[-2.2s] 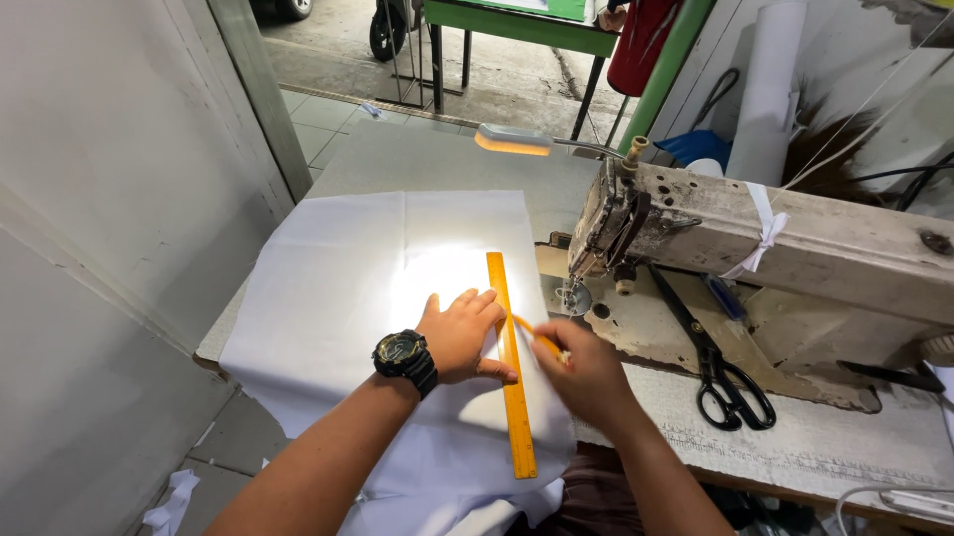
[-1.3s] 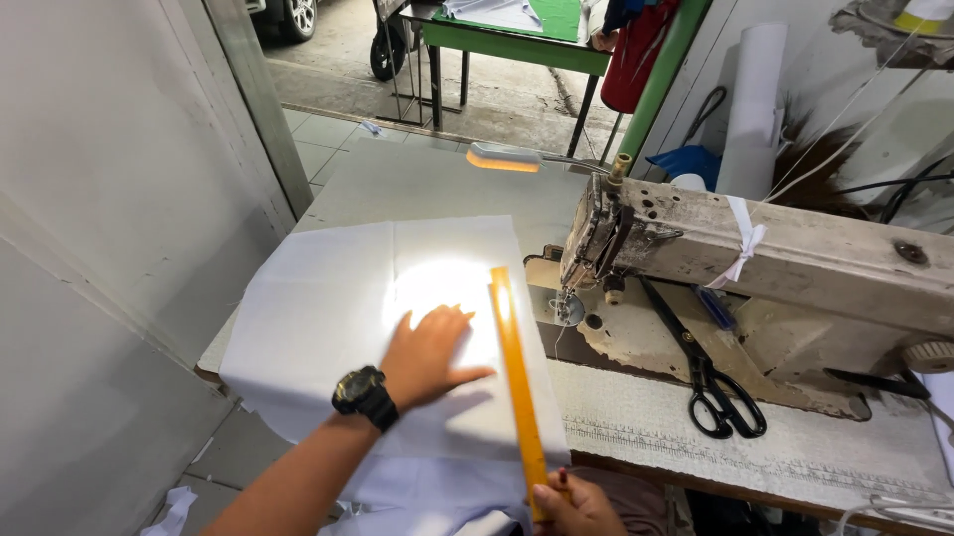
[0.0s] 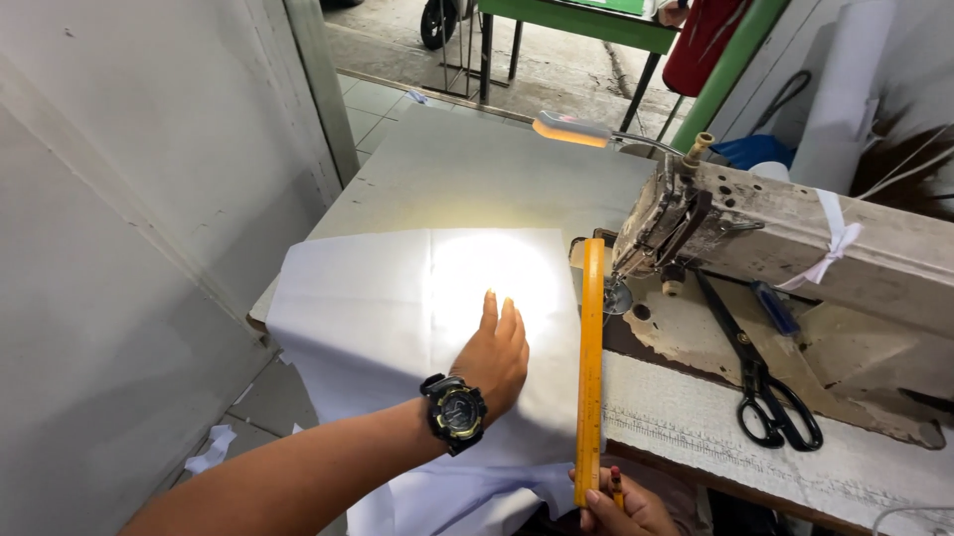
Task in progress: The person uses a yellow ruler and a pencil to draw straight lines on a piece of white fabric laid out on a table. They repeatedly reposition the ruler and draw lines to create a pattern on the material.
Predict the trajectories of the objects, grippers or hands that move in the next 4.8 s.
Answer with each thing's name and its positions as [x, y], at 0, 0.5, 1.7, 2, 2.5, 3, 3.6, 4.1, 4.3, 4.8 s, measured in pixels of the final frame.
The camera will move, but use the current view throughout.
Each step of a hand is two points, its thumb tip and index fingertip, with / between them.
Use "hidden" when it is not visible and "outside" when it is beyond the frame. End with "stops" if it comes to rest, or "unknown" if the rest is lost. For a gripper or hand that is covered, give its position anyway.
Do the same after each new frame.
yellow ruler: [590, 371] [595, 365] [536, 373] stops
yellow pencil: [617, 493] [620, 494] [580, 474] [584, 473] [581, 473] [582, 474] [577, 288] [569, 285] [589, 382] [611, 431]
left hand: [524, 372]/[524, 333] [508, 304]/[510, 278] [516, 345]/[525, 325] [508, 344]/[526, 325] [512, 344]/[526, 323] [532, 353]/[528, 323] [539, 359]/[528, 324] stops
right hand: [589, 492]/[571, 474] [589, 490]/[580, 496] [555, 475]/[558, 491] [558, 474]/[561, 489] [556, 474]/[559, 489] [557, 474]/[562, 491] [581, 290]/[571, 281] [570, 284]/[554, 286] [590, 376]/[579, 395] [613, 440]/[593, 416]

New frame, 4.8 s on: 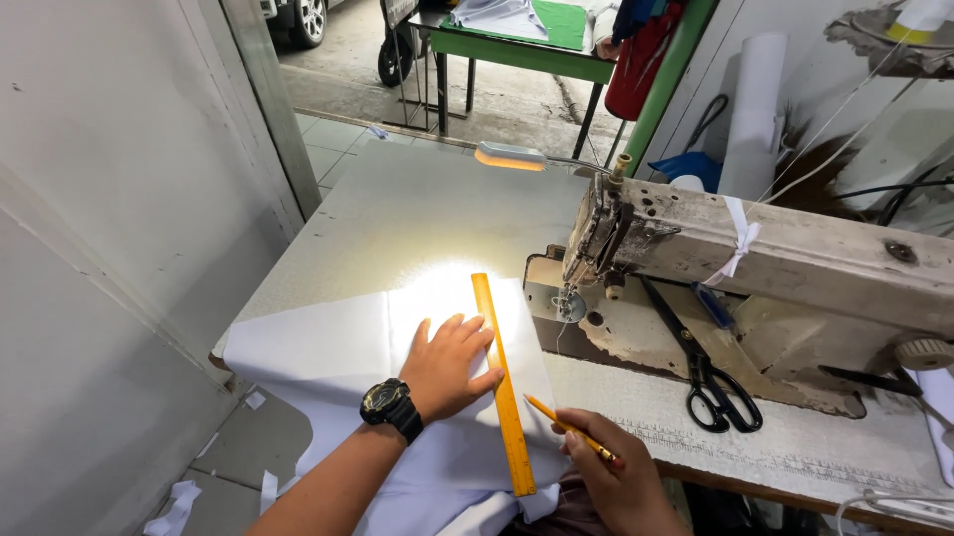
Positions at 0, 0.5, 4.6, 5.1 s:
yellow pencil: [571, 430] [549, 404] hidden hidden
white fabric: [402, 392] [402, 392] [405, 315] [403, 299]
left hand: [501, 371]/[491, 340] [502, 370]/[492, 337] [450, 279]/[431, 241] [464, 296]/[430, 254]
right hand: [573, 438]/[554, 418] [548, 408]/[532, 393] unknown

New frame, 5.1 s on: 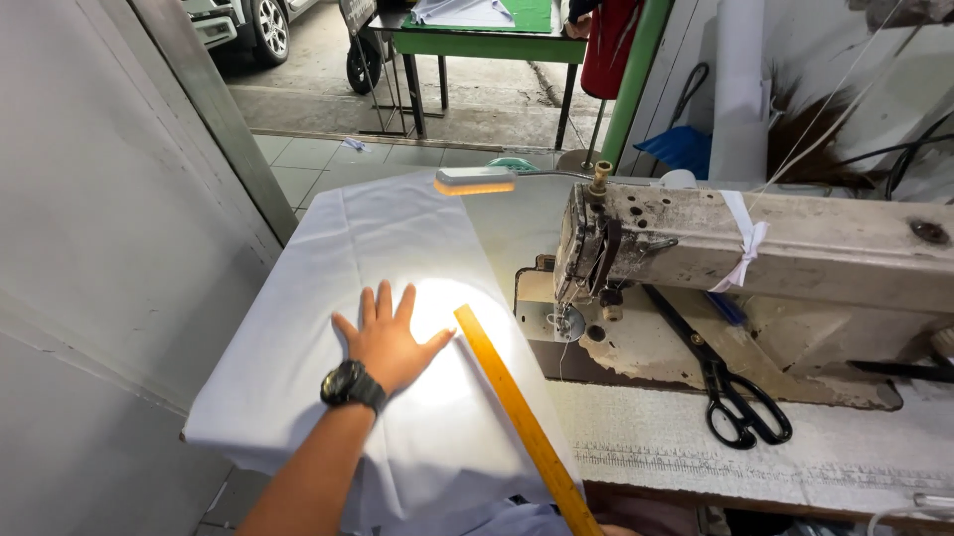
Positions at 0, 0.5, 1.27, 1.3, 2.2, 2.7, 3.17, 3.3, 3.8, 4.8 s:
yellow ruler: hidden [552, 418] [512, 402] [510, 402] [504, 391] [497, 392] [507, 387] [504, 389] [498, 386] [492, 383]
yellow pencil: hidden outside [587, 525] [587, 524] outside outside outside outside outside outside
left hand: [451, 330]/[410, 286] [466, 359]/[421, 319] [474, 370]/[454, 332] [477, 370]/[463, 333] [457, 372]/[426, 327] [493, 395]/[470, 346] [489, 405]/[466, 347] [489, 410]/[465, 354] [479, 386]/[481, 349] [470, 381]/[479, 357]

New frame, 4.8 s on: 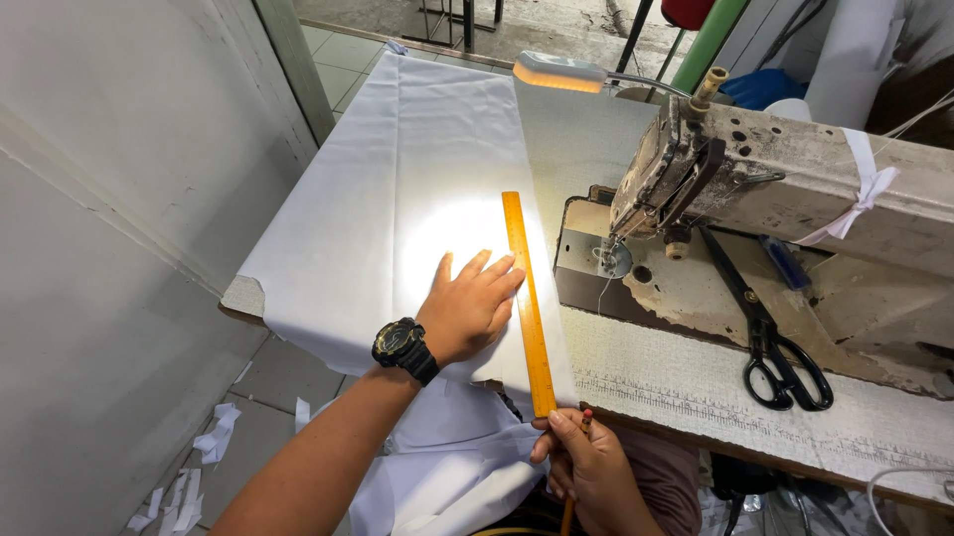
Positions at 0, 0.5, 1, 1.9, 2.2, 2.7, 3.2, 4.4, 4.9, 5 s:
yellow ruler: [528, 305] [527, 306] [528, 303] [531, 305] [529, 304] [530, 311] [619, 347] [533, 320] stops
yellow pencil: [577, 469] [576, 470] [622, 451] [553, 220] [587, 371] [586, 464] [701, 494] [585, 461] stops
white fabric: [411, 253] [411, 253] [411, 253] [411, 253] [411, 253] [411, 253] [409, 261] [405, 300] stops
left hand: [507, 299]/[519, 278] [505, 299]/[519, 275] [538, 326]/[520, 283] [545, 329]/[526, 271] [544, 331]/[519, 274] [547, 336]/[520, 276] [504, 290]/[481, 241] [508, 311]/[520, 280] [506, 303]/[519, 286] [504, 303]/[519, 286]
right hand: [557, 416]/[535, 429] [556, 415]/[534, 427] [630, 416]/[595, 437] [548, 220]/[540, 210] [579, 377]/[566, 362] [556, 400]/[554, 424] [657, 465]/[632, 492] [556, 415]/[545, 437] stops

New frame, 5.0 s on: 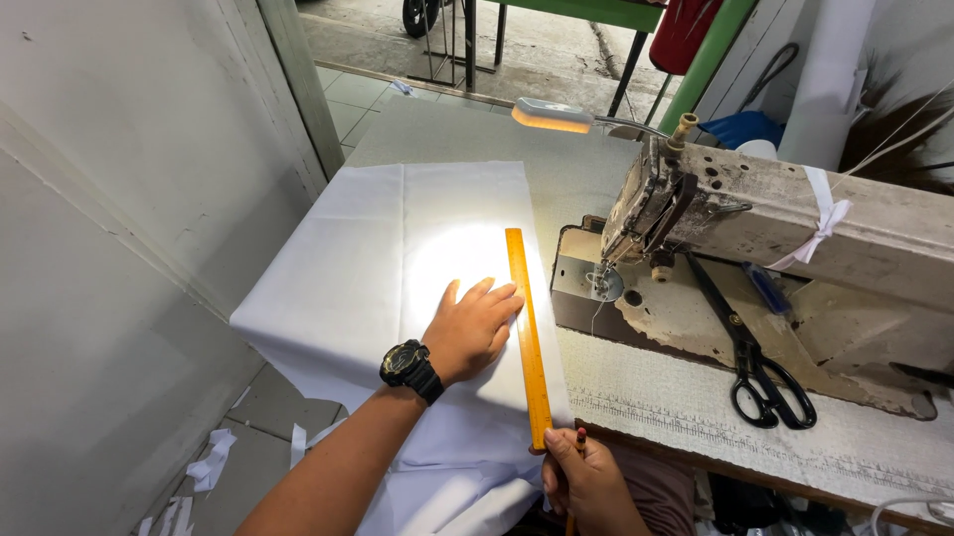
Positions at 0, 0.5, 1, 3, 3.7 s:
yellow ruler: [528, 339] [527, 341] [527, 341] [529, 339] [612, 371]
yellow pencil: [575, 479] [577, 480] [576, 482] hidden [684, 515]
left hand: [502, 324]/[516, 308] [503, 325]/[518, 306] [503, 326]/[515, 309] [542, 359]/[515, 316] [506, 284]/[485, 241]
right hand: [547, 434]/[542, 453] [549, 434]/[541, 453] [550, 435]/[546, 455] outside [634, 492]/[622, 492]

